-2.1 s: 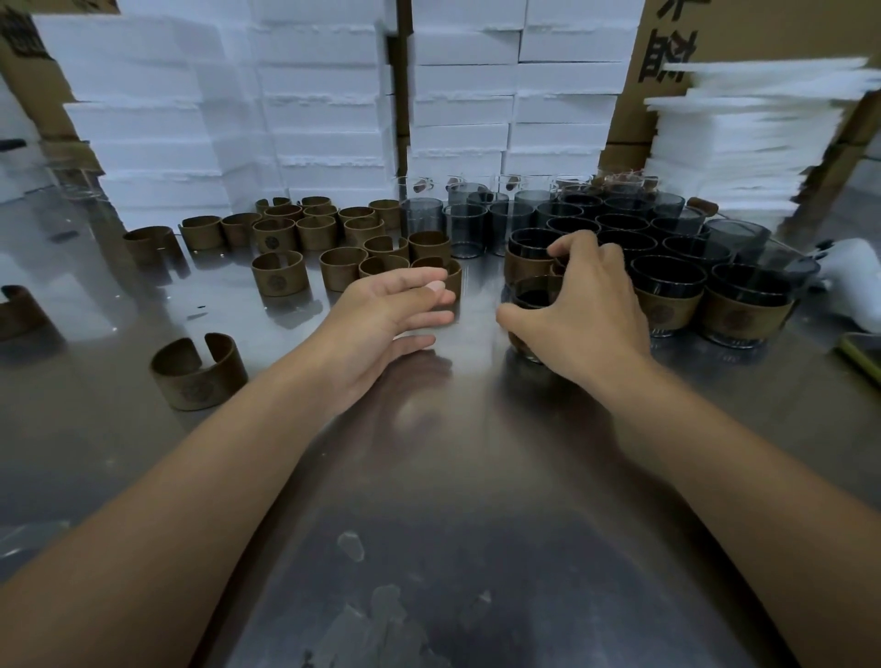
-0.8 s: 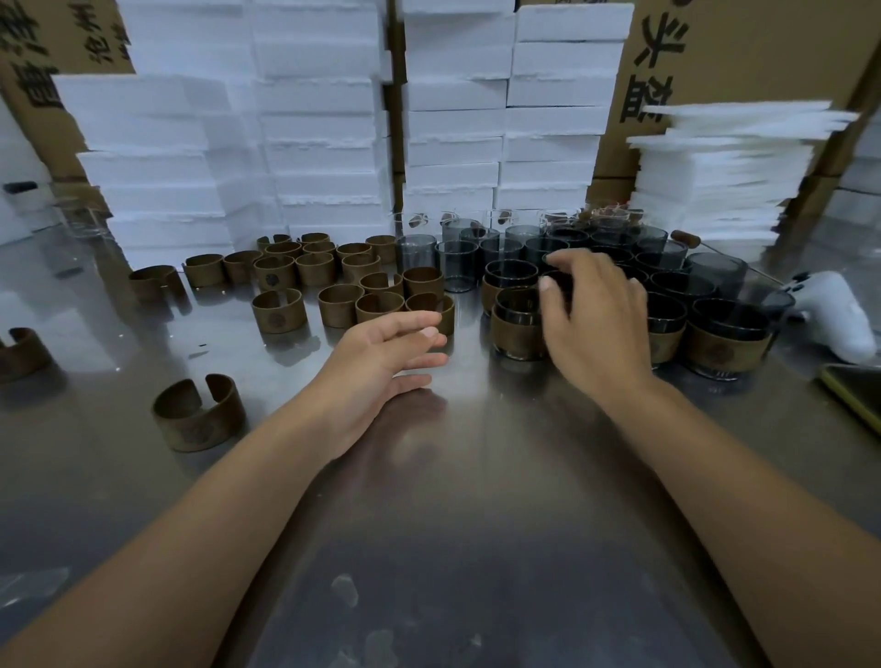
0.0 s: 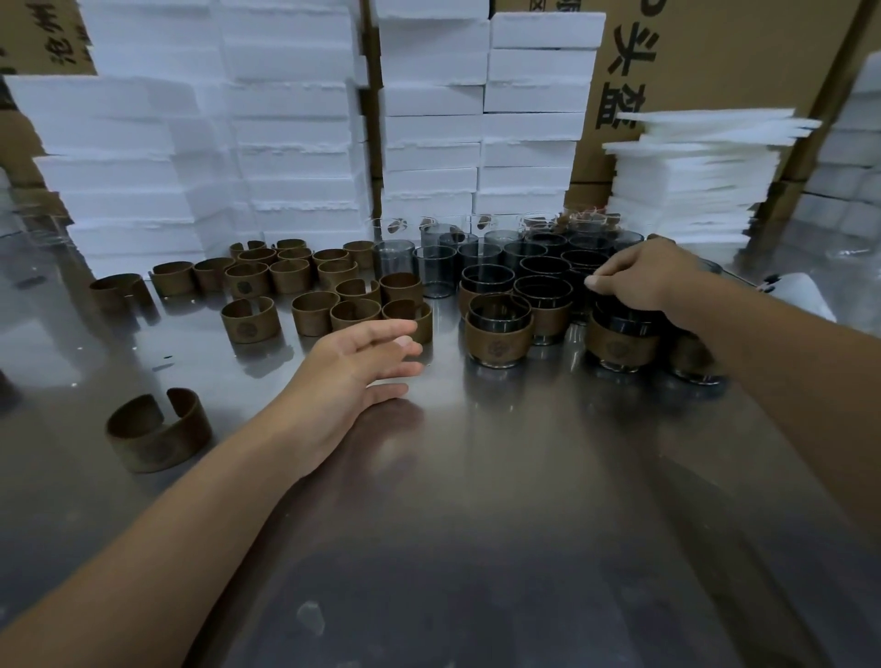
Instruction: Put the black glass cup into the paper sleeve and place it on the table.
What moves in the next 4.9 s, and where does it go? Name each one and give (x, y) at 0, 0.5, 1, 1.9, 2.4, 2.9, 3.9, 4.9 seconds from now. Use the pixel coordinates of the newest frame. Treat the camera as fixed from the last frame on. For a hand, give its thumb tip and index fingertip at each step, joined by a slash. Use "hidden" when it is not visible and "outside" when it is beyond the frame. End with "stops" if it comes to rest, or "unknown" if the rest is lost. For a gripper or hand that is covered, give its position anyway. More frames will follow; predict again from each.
black glass cup: (615, 282) (537, 221) (425, 321) (442, 334) (452, 328) (433, 331) (440, 334) (432, 340)
left hand: (408, 340)/(421, 321) (398, 312)/(403, 299) (416, 320)/(417, 298) (428, 309)/(404, 254) (435, 332)/(434, 279) (420, 312)/(412, 267) (402, 294)/(421, 285) (429, 309)/(446, 271)
right hand: (577, 275)/(586, 287) (551, 192)/(547, 194) (419, 298)/(437, 258) (396, 351)/(441, 307) (409, 338)/(457, 298) (391, 352)/(437, 296) (398, 360)/(438, 305) (387, 376)/(422, 307)

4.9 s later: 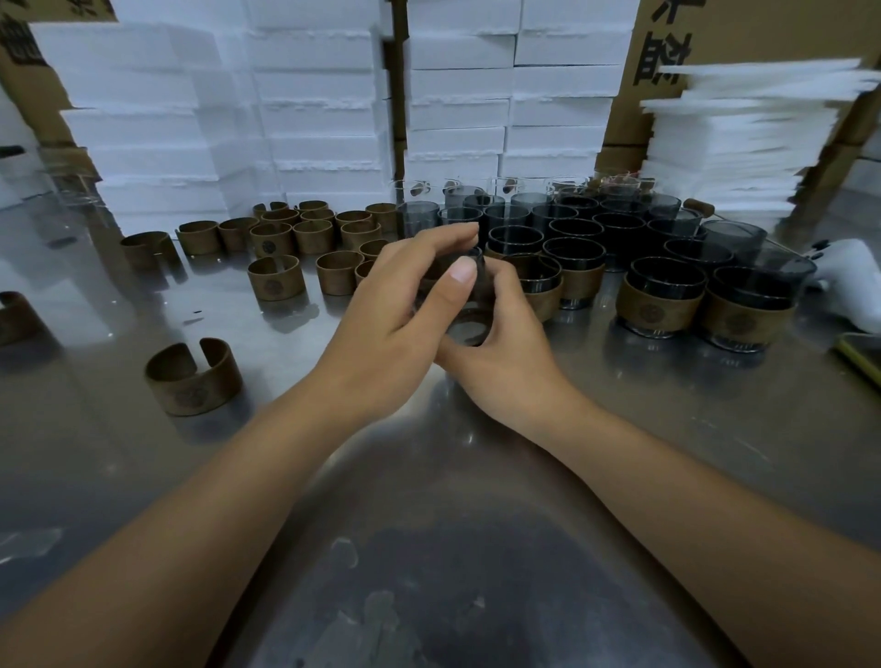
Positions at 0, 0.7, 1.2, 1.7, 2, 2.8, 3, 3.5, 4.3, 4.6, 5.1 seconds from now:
black glass cup: (464, 292) (475, 286) (467, 286) (438, 280) (432, 273) (455, 268) (450, 272) (454, 275) (462, 266) (455, 266) (457, 275)
left hand: (463, 258)/(479, 222) (433, 246)/(452, 232) (477, 283)/(442, 239) (460, 285)/(431, 245) (460, 280)/(425, 238) (482, 288)/(458, 238) (480, 295)/(454, 241) (478, 308)/(453, 238) (483, 288)/(462, 230) (480, 294)/(454, 230) (480, 307)/(456, 238)
right hand: (415, 332)/(451, 263) (432, 313)/(472, 265) (423, 307)/(464, 263) (410, 336)/(456, 251) (477, 284)/(482, 262) (494, 252)/(425, 265) (494, 260)/(423, 293) (490, 268)/(462, 286) (499, 245)/(429, 261) (500, 249)/(421, 300) (494, 267)/(464, 281)

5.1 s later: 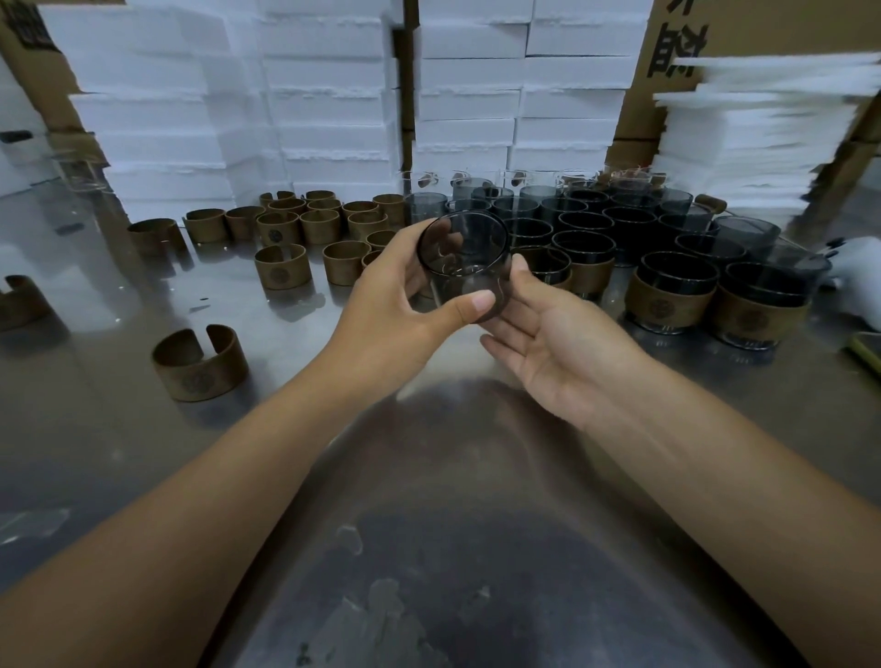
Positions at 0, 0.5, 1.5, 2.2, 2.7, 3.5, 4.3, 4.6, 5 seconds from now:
black glass cup: (465, 266) (467, 256) (467, 268) (467, 259) (466, 247) (478, 254) (479, 240) (486, 258) (479, 251)
left hand: (488, 299)/(465, 228) (493, 282)/(469, 219) (476, 247)/(491, 272) (443, 231)/(475, 253) (437, 221)/(476, 246) (461, 251)/(470, 241) (445, 236)/(484, 247) (466, 259)/(479, 264) (458, 251)/(481, 258)
right hand: (503, 258)/(472, 272) (508, 242)/(446, 257) (473, 242)/(446, 270) (500, 236)/(470, 259) (502, 232)/(451, 258) (484, 243)/(464, 250) (515, 219)/(460, 250) (487, 239)/(481, 244) (499, 241)/(467, 252)

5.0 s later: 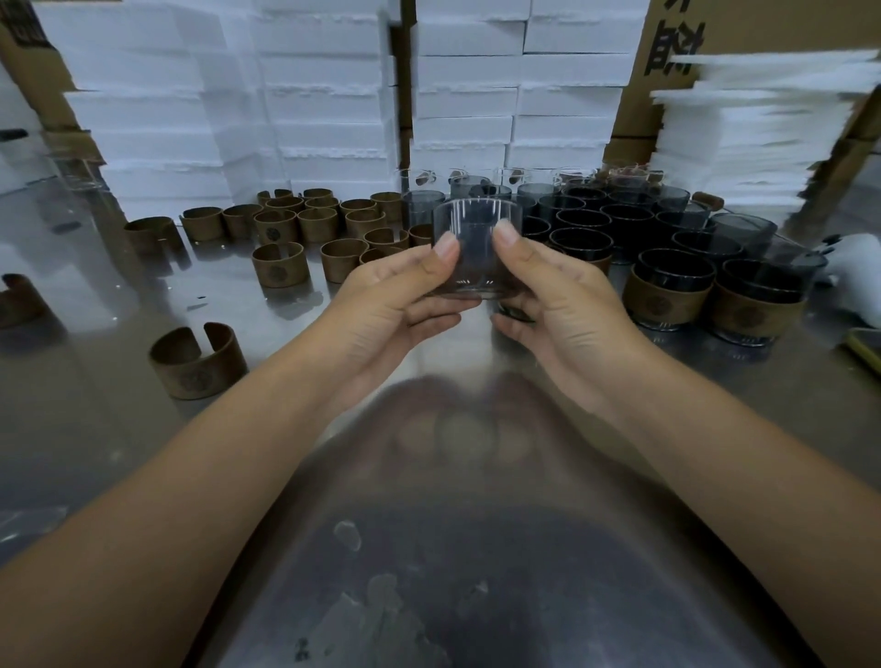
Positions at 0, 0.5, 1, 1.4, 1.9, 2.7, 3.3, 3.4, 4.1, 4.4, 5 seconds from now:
black glass cup: (476, 248) (480, 252) (469, 253) (467, 251) (465, 247) (506, 238) (490, 247) (482, 258) (456, 317) (468, 316) (474, 292)
brown paper sleeve: (198, 361) (198, 361) (198, 361) (198, 361) (198, 361) (198, 361) (292, 283) (338, 248) (440, 254) (476, 256) (477, 241)
left hand: (455, 248)/(478, 255) (452, 250)/(476, 271) (455, 252)/(480, 263) (445, 231)/(473, 242) (460, 258)/(474, 281) (316, 267)/(307, 259) (295, 283)/(293, 246) (350, 260)/(359, 221) (432, 239)/(439, 222) (456, 262)/(466, 254) (469, 252)/(472, 227)
right hand: (496, 238)/(464, 249) (502, 228)/(465, 254) (497, 237)/(478, 233) (497, 232)/(478, 219) (498, 226)/(463, 278) (510, 238)/(492, 267) (495, 244)/(480, 283) (491, 248)/(474, 287) (476, 251)/(440, 277) (517, 214)/(449, 270) (503, 229)/(463, 240)

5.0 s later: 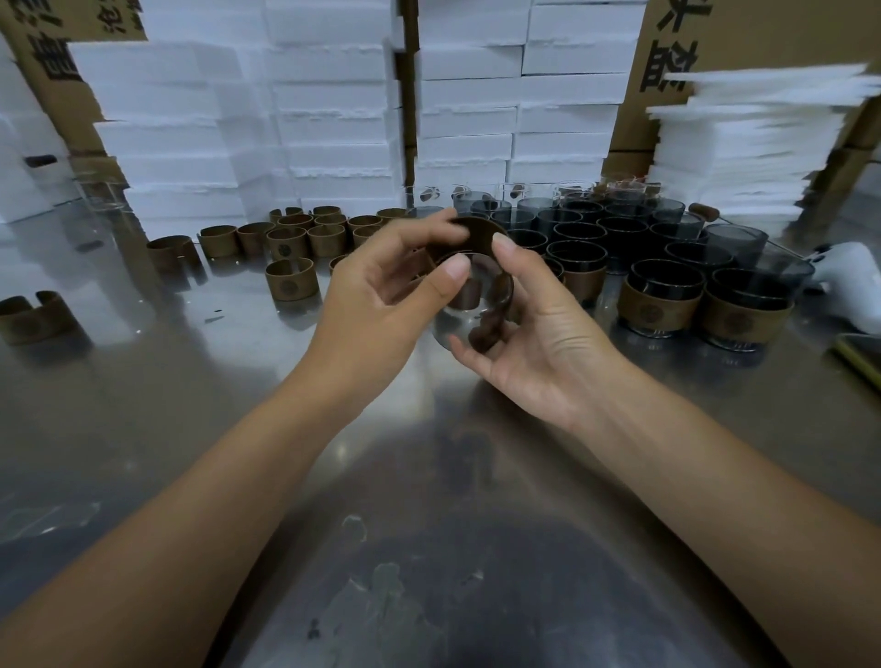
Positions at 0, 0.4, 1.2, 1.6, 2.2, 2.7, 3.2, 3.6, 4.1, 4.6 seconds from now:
black glass cup: (471, 303) (469, 299) (475, 288) (474, 286) (469, 287) (471, 280) (472, 295) (486, 270) (466, 274) (536, 292)
brown paper sleeve: (469, 258) (469, 260) (474, 257) (473, 256) (468, 267) (469, 271) (456, 295) (482, 244) (465, 275) (537, 299)
left hand: (465, 266)/(468, 243) (460, 272)/(486, 238) (448, 264)/(476, 260) (445, 259)/(470, 258) (448, 279)/(471, 294) (444, 279)/(454, 278) (449, 303)/(453, 266) (446, 269)/(470, 287) (444, 273)/(463, 264) (447, 276)/(453, 260)
right hand: (495, 245)/(461, 255) (491, 251)/(457, 257) (500, 255)/(474, 261) (504, 242)/(467, 258) (503, 242)/(459, 273) (503, 250)/(471, 269) (510, 253)/(449, 287) (502, 237)/(491, 229) (470, 255)/(479, 220) (502, 274)/(553, 222)

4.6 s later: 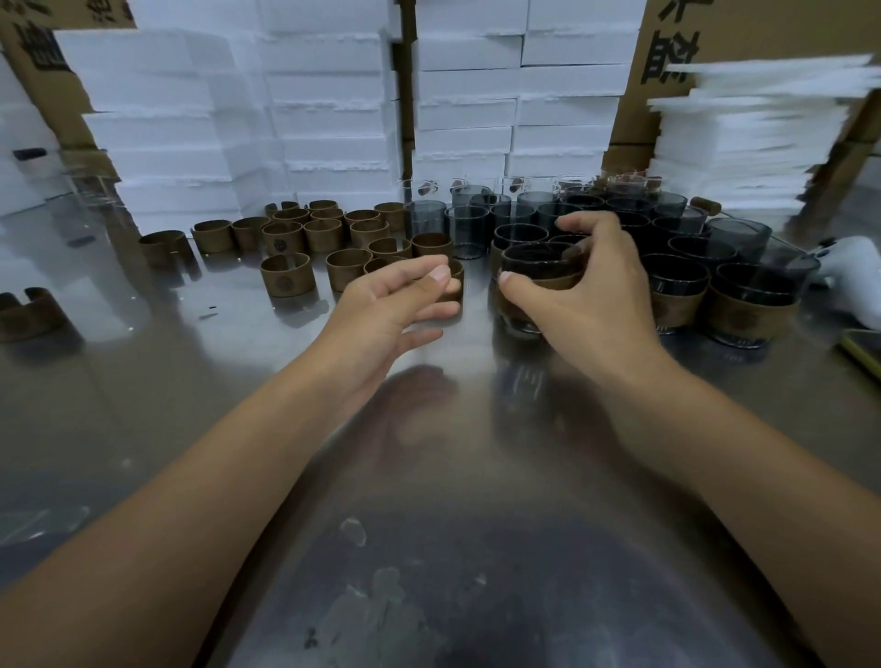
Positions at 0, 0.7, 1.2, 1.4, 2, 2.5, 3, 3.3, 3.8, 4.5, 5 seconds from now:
black glass cup: (538, 288) (560, 295) stops
brown paper sleeve: (540, 295) (556, 306) (550, 303) (563, 306) stops
black glass cup: hidden (580, 224) (580, 224) (580, 224) (581, 231) (580, 142) (438, 277) (460, 292) (468, 293) (452, 286) (446, 301)
left hand: (446, 271)/(453, 255) (448, 279)/(460, 265) (442, 280)/(455, 263) (435, 283)/(447, 267) (431, 290)/(443, 274) (424, 278)/(431, 259) (403, 248)/(436, 255) (411, 252)/(461, 276) (436, 271)/(453, 228) (428, 268)/(437, 231) (428, 255)/(454, 231)
right hand: (503, 269)/(555, 215) (537, 285)/(576, 236) (551, 263)/(578, 232) (587, 224)/(590, 198) (607, 244)/(587, 241) (586, 158)/(593, 155) (425, 288)/(465, 225) (425, 288)/(446, 272) (431, 290)/(475, 265) (415, 311)/(457, 259) (395, 333)/(432, 267)

